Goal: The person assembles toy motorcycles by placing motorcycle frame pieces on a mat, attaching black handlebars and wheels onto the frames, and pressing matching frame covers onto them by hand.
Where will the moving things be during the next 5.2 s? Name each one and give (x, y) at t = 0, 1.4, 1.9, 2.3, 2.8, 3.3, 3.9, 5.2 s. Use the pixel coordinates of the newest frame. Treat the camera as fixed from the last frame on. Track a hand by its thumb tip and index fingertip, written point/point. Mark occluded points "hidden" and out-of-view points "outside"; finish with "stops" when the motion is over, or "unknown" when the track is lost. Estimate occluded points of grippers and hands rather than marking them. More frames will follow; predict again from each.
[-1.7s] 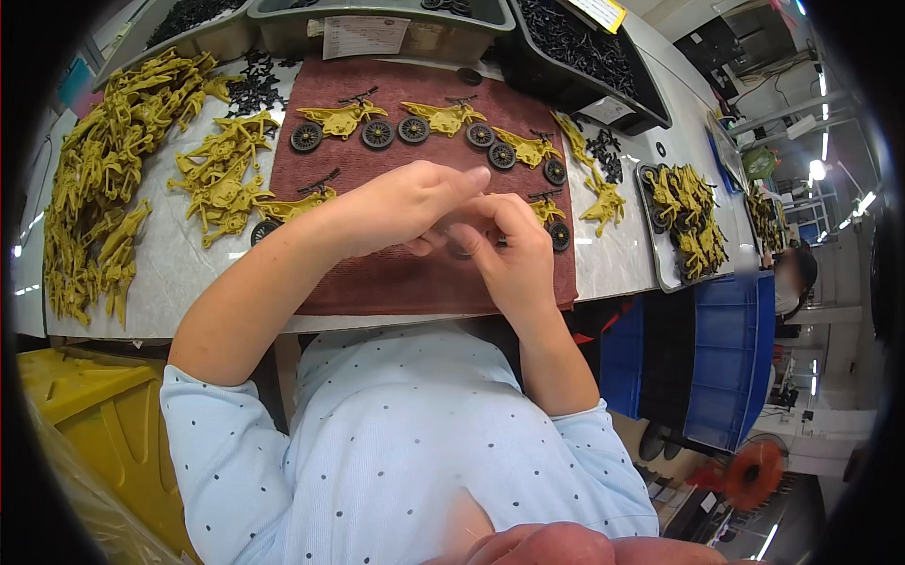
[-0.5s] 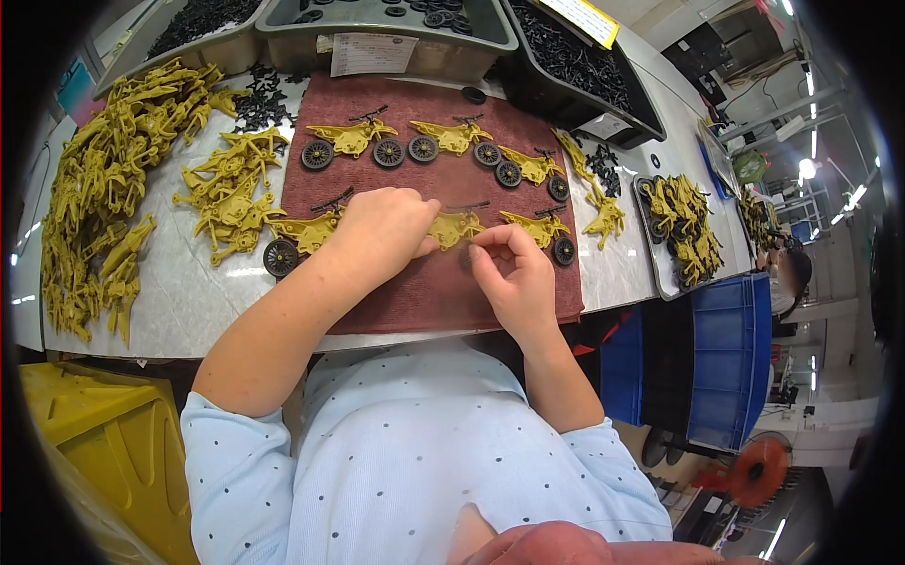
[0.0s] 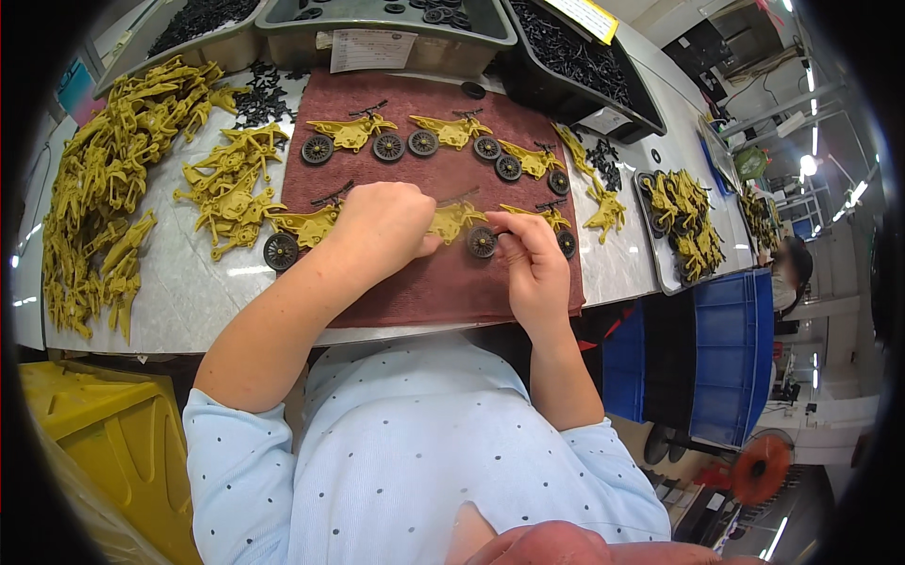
yellow toy motorcycle: (308, 226) (308, 226) (308, 226) (308, 226) (308, 226) (308, 226) (339, 222) (338, 223)
small black kickstand: (491, 226) (450, 236) stops
small black kickstand: hidden hidden hidden hidden (342, 295) (360, 245) (335, 246) (327, 250)
left hand: (427, 241)/(418, 216) (432, 236)/(418, 213) (446, 215)/(421, 204) (440, 170)/(451, 222) (343, 243)/(386, 265) (311, 244)/(341, 252) (324, 249)/(316, 213) (322, 247)/(312, 231)
right hand: (502, 237)/(498, 218) (455, 250)/(462, 247) (465, 255)/(475, 225) (421, 271)/(423, 232) (371, 296)/(365, 275) (367, 254)/(370, 237) (352, 257)/(348, 244) (348, 255)/(342, 240)

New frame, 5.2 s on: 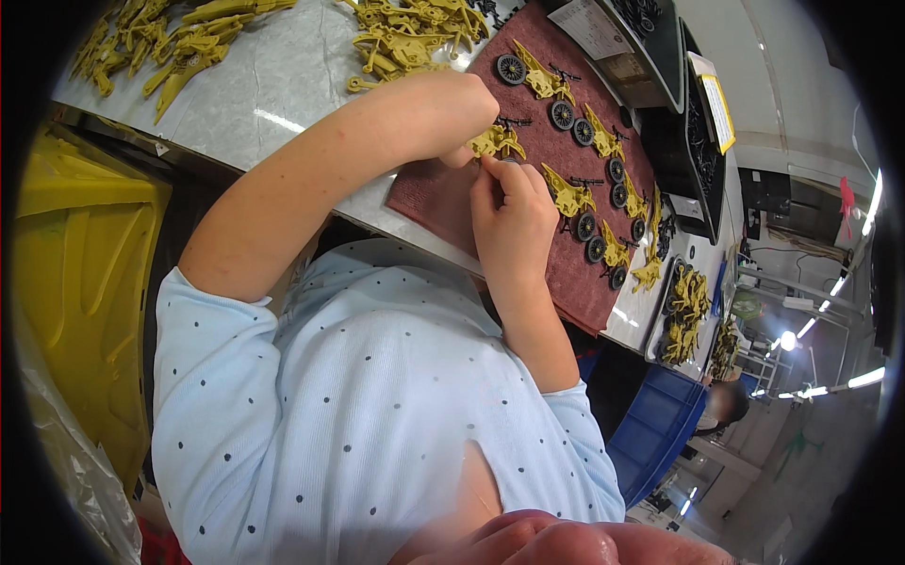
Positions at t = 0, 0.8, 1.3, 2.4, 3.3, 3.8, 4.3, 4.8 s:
small black kickstand: hidden hidden hidden (534, 152) (588, 109) (575, 100) (539, 98) (529, 100)
left hand: (451, 151)/(449, 129) (451, 151)/(459, 125) (496, 140)/(495, 110) (602, 116)/(573, 154) (528, 83)/(530, 52) (502, 98)/(509, 70) (504, 91)/(499, 78) (502, 97)/(498, 81)
right hand: (481, 177)/(487, 160) (480, 186)/(490, 163) (488, 183)/(500, 160) (545, 157)/(554, 146) (590, 118)/(589, 108) (576, 109)/(576, 98) (544, 106)/(545, 97) (532, 109)/(536, 106)

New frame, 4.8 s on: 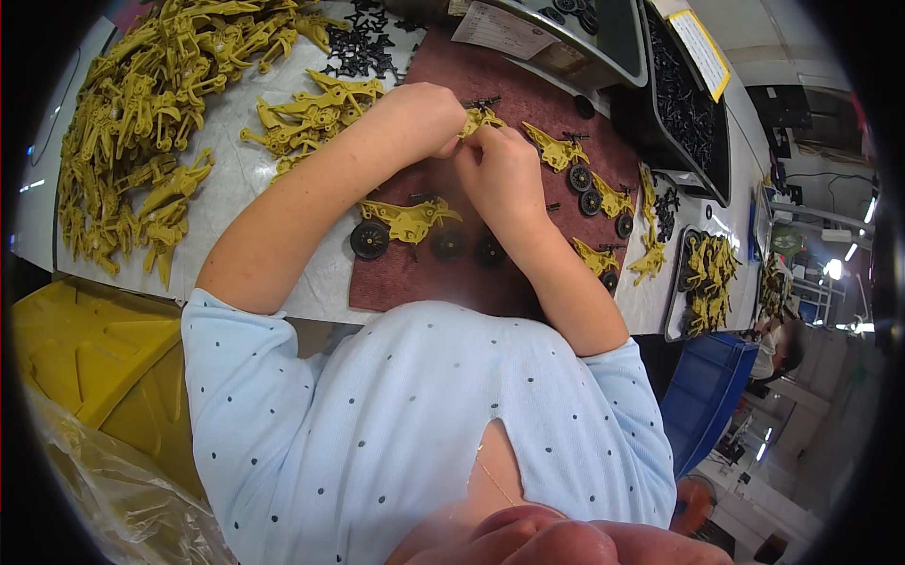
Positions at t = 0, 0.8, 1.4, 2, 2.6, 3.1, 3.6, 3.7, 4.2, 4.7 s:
yellow toy motorcycle: (475, 120) (433, 116) stops
small black kickstand: hidden hidden (582, 155) (565, 160) (576, 153) (571, 158) (558, 167) (555, 167) hidden hidden
left hand: (441, 141)/(432, 126) (570, 105)/(550, 155) (545, 154)/(544, 118) (525, 151)/(519, 144) (524, 154)/(517, 144) (525, 155)/(519, 144) (522, 153)/(516, 141) (521, 153)/(515, 142) (523, 162)/(515, 143) (521, 161)/(513, 141)
right hand: (467, 150)/(471, 144) (519, 171)/(526, 151) (586, 167)/(582, 150) (572, 166)/(572, 159) (582, 159)/(580, 150) (576, 167)/(575, 153) (565, 175)/(565, 165) (560, 176)/(560, 167) (547, 172)/(550, 172) (552, 173)/(551, 168)

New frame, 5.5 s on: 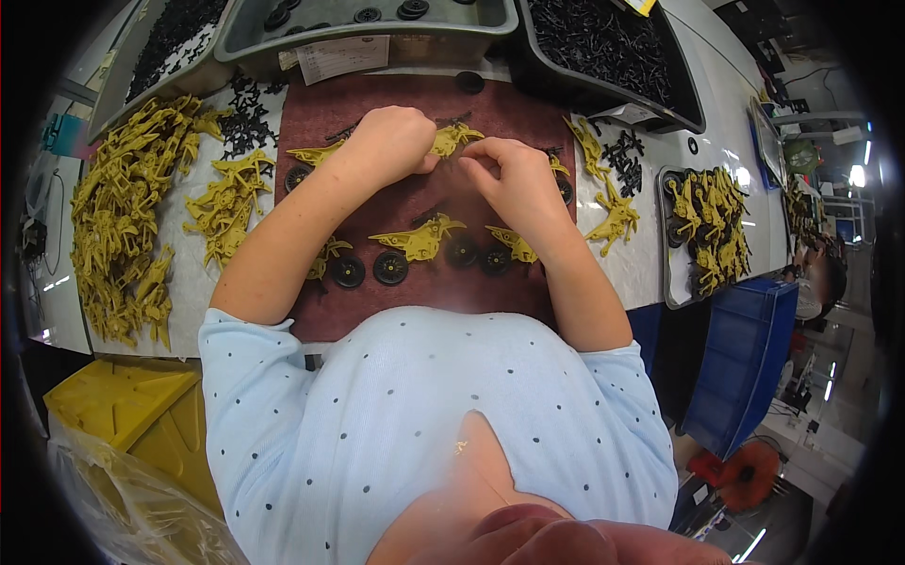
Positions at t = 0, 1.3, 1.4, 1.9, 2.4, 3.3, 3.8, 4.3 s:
yellow toy motorcycle: (557, 168) (557, 168) (557, 168) (557, 168) (546, 169) (543, 168) (543, 168) (503, 190)
small black kickstand: hidden hidden (474, 164) (566, 155) (557, 179) (535, 184) stops
left hand: (425, 161)/(411, 144) (489, 103)/(494, 119) (491, 107)/(494, 121) (484, 143)/(482, 130) (510, 188)/(510, 168) (516, 183)/(508, 162) (522, 181)/(515, 160) (442, 81)/(449, 64)
right hand: (469, 164)/(470, 153) (467, 180)/(470, 164) (481, 172)/(480, 158) (574, 158)/(573, 150) (563, 184)/(567, 168) (537, 191)/(542, 186) (555, 187)/(565, 168) (733, 537)/(747, 540)

